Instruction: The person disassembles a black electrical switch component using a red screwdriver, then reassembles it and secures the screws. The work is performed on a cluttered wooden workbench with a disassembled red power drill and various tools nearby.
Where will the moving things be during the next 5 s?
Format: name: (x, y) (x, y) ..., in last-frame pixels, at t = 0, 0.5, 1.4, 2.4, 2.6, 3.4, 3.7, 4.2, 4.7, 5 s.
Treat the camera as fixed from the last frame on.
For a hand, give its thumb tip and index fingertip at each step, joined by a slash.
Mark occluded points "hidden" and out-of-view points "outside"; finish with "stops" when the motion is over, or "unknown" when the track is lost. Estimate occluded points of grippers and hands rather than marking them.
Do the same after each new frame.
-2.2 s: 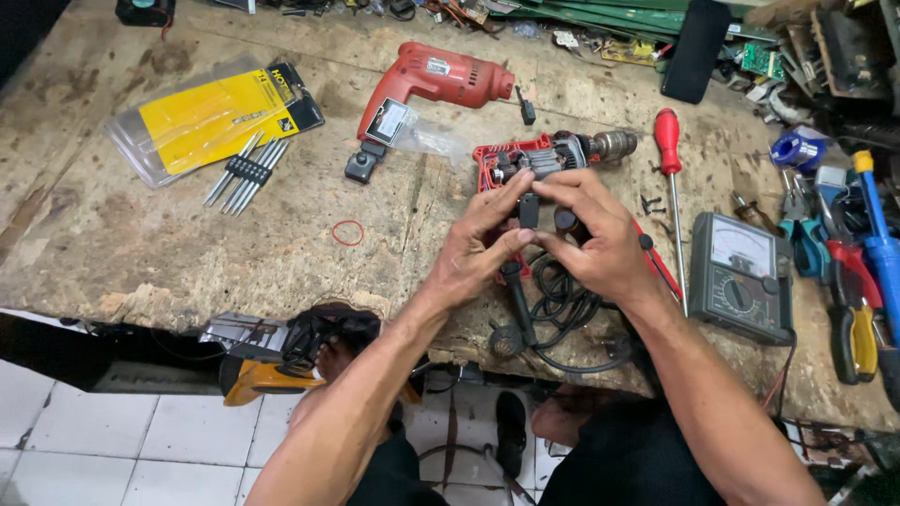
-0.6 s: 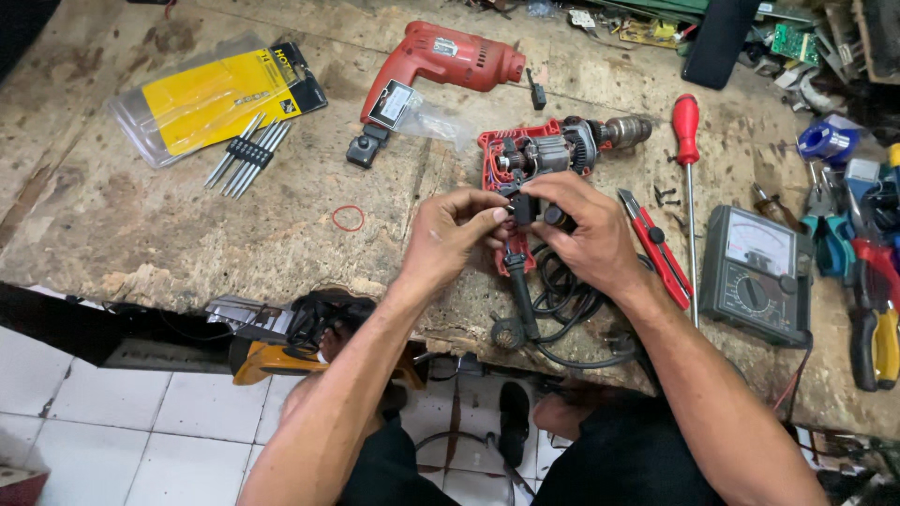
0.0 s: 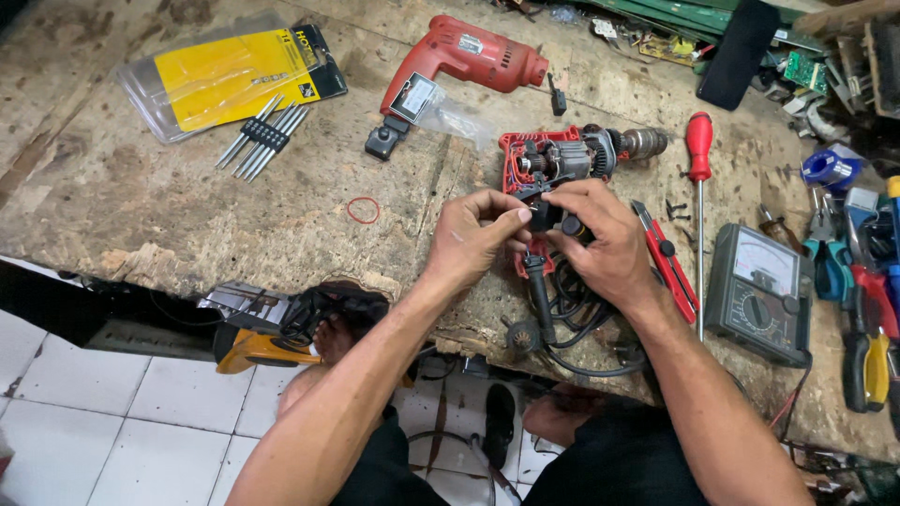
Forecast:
black trigger switch: (540, 214) (540, 218) (541, 216) (545, 217) (541, 219) (546, 235) (546, 241) (544, 244) stops
slim black and yellow screwdriver: (572, 226) (565, 245) (573, 241) (568, 248) (566, 249) (687, 206) (632, 192) (574, 199) (570, 203) (550, 224)
left hand: (529, 212)/(526, 210) (527, 215)/(523, 213) (525, 213)/(524, 206) (541, 227)/(540, 209) (545, 235)/(543, 193) (551, 256)/(562, 222) (549, 263)/(561, 232) (548, 263)/(564, 218) (546, 263)/(561, 217) (545, 263)/(558, 228)
right hand: (540, 227)/(542, 197) (537, 230)/(541, 203) (541, 226)/(543, 200) (544, 227)/(549, 217) (544, 229)/(548, 217) (628, 198)/(635, 171) (617, 177)/(612, 147) (542, 225)/(552, 174) (538, 229)/(553, 179) (546, 247)/(518, 176)

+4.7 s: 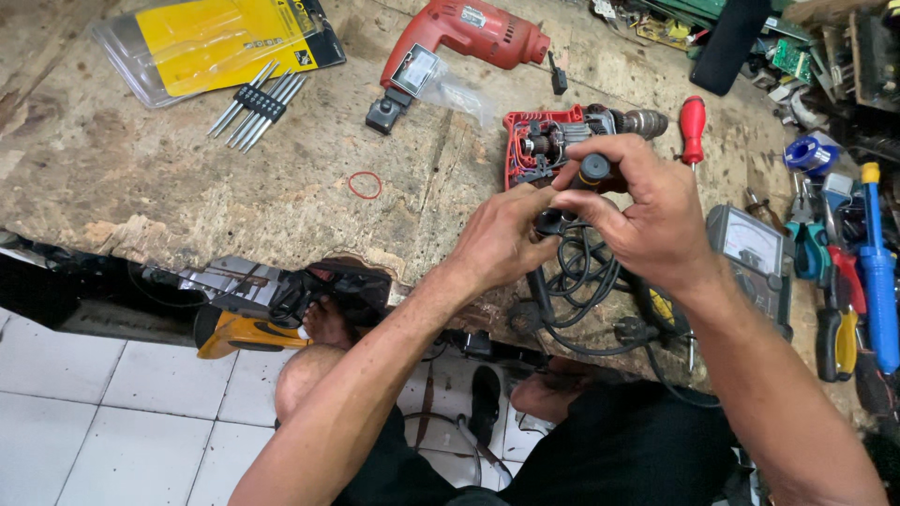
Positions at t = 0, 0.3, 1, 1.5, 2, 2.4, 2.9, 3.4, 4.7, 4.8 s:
slim black and yellow screwdriver: (588, 176) (567, 197) (565, 202) (571, 198) (570, 200) (570, 201) (574, 201) (574, 197) (596, 215) (597, 214)
left hand: (552, 240)/(567, 194) (551, 240)/(564, 206) (551, 243)/(546, 217) (553, 243)/(557, 214) (555, 242)/(567, 203) (560, 244)/(564, 194) (560, 244)/(565, 192) (557, 244)/(567, 193) (562, 255)/(565, 215) (564, 254)/(573, 213)
right hand: (554, 202)/(572, 152) (559, 221)/(540, 147) (549, 223)/(536, 155) (562, 225)/(544, 146) (560, 226)/(543, 146) (555, 225)/(543, 151) (551, 222)/(547, 150) (554, 221)/(544, 146) (574, 239)/(579, 171) (589, 238)/(593, 166)

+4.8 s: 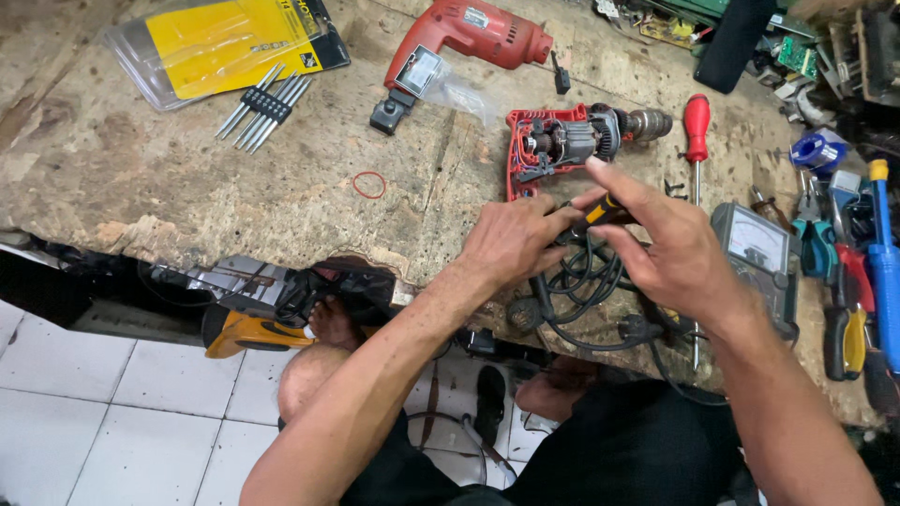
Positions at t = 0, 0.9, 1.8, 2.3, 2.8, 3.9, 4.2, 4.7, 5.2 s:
black trigger switch: (567, 224) (567, 228) (568, 232) (565, 230) (564, 228) (550, 196) (550, 201) (547, 201) (544, 206)
slim black and yellow screwdriver: (600, 211) (616, 228) (623, 234) (620, 230) (619, 218) (621, 185) (618, 187) (610, 188) (594, 196)
left hand: (568, 252)/(577, 211) (566, 255)/(573, 223) (565, 258)/(561, 222) (562, 254)/(561, 217) (563, 250)/(566, 209) (547, 220)/(552, 180) (549, 224)/(551, 184) stops
right hand: (593, 235)/(595, 163) (593, 237)/(625, 188) (599, 247)/(636, 198) (598, 244)/(631, 199) (597, 234)/(630, 178) (606, 198)/(634, 141) (603, 201)/(630, 140) (593, 201)/(623, 140) (576, 210)/(594, 162)

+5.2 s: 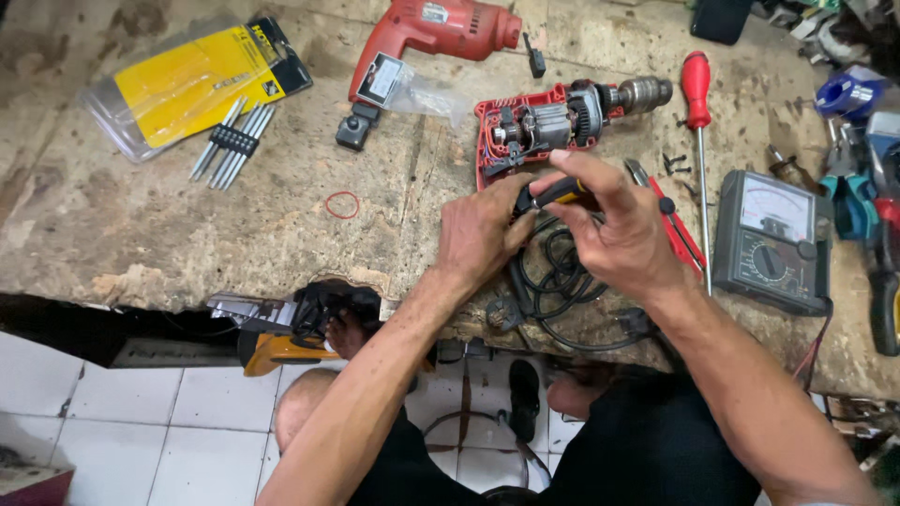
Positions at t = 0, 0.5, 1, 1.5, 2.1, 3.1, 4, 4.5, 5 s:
black trigger switch: (525, 201) (526, 196) (524, 200) (529, 195) (528, 197) (529, 197) (529, 170) (483, 154) (480, 154)
slim black and yellow screwdriver: (561, 190) (572, 178) (570, 181) (590, 180) (577, 184) (578, 183) (578, 157) (568, 187) hidden
left hand: (537, 216)/(533, 178) (539, 216)/(537, 177) (538, 215)/(533, 175) (533, 215)/(532, 177) (536, 216)/(534, 175) (537, 216)/(536, 180) (528, 178)/(525, 150) (476, 167)/(468, 155) (472, 167)/(468, 154)
right hand: (546, 206)/(555, 154) (553, 196)/(565, 135) (548, 196)/(564, 141) (563, 194)/(613, 129) (549, 204)/(582, 136) (553, 196)/(592, 131) (543, 169)/(547, 146) (566, 203)/(568, 178) (521, 187)/(515, 180)

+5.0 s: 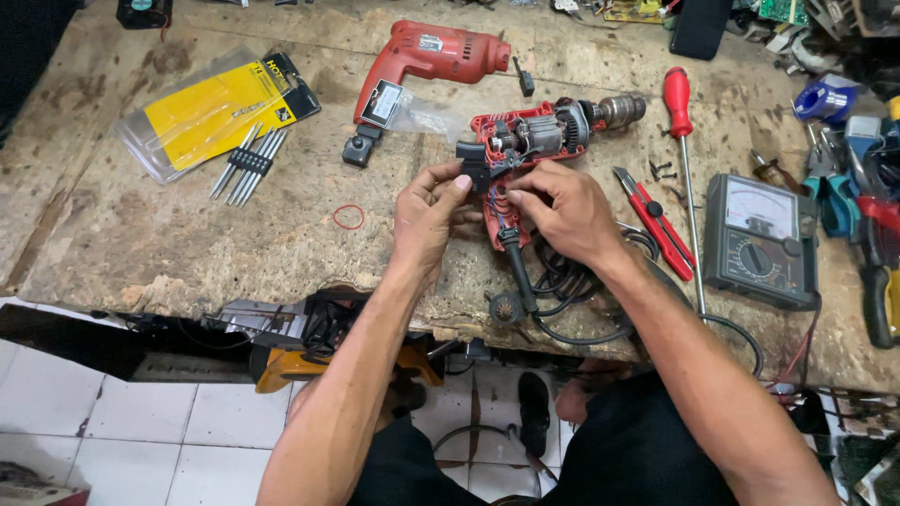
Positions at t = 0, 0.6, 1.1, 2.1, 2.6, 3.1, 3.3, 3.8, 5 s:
slim black and yellow screwdriver: hidden hidden hidden hidden (543, 194) (558, 199) (595, 170) (543, 197) (528, 193)
left hand: (466, 179)/(463, 169) (469, 180)/(466, 168) (457, 181)/(455, 165) (490, 196)/(469, 161) (473, 184)/(458, 154) (451, 179)/(458, 155) (450, 177)/(456, 147) (455, 178)/(460, 156) (456, 180)/(458, 158)
right hand: (512, 196)/(507, 190) (492, 200)/(488, 189) (497, 201)/(483, 184) (500, 207)/(493, 188) (548, 190)/(544, 168) (562, 209)/(557, 187) (589, 191)/(592, 140) (545, 205)/(573, 193) (546, 196)/(546, 188)

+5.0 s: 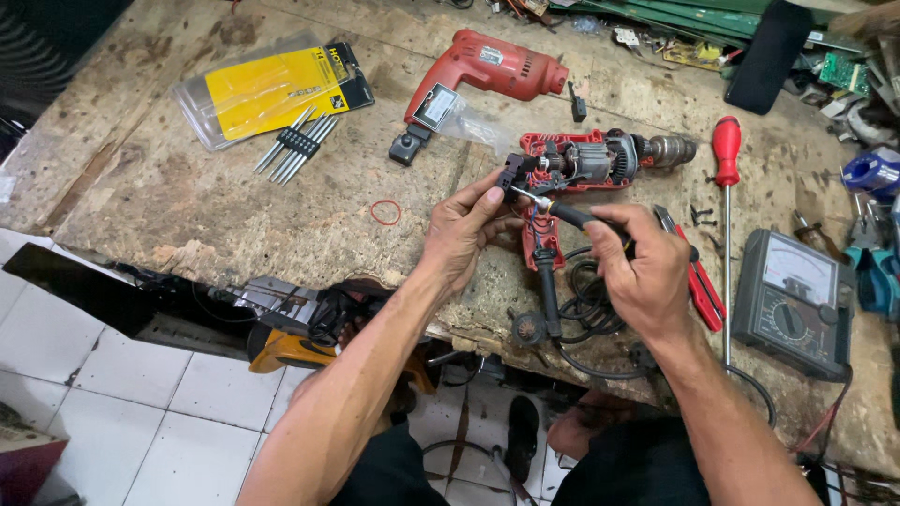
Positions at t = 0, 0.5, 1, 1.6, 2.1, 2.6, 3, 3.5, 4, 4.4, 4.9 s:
black trigger switch: (513, 176) (513, 176) (516, 174) (520, 177) (522, 179) (520, 177) (518, 176) (527, 184) stops
slim black and yellow screwdriver: (578, 218) (582, 214) (599, 214) (593, 222) (641, 225) (648, 228) stops
left hand: (501, 194)/(505, 173) (504, 199)/(503, 175) (508, 201)/(506, 175) (513, 199)/(508, 169) (516, 201)/(509, 174) (513, 198)/(509, 173) (506, 194)/(510, 176) (518, 200)/(510, 176) stops
right hand: (594, 224)/(594, 216) (609, 217)/(601, 203) (601, 222)/(609, 186) (589, 235)/(590, 209) (638, 237)/(639, 212) (547, 219)/(544, 221) (536, 213)/(537, 209) (542, 216)/(534, 210) (537, 224)/(535, 215) (536, 218)/(530, 216) (538, 216)/(532, 217)

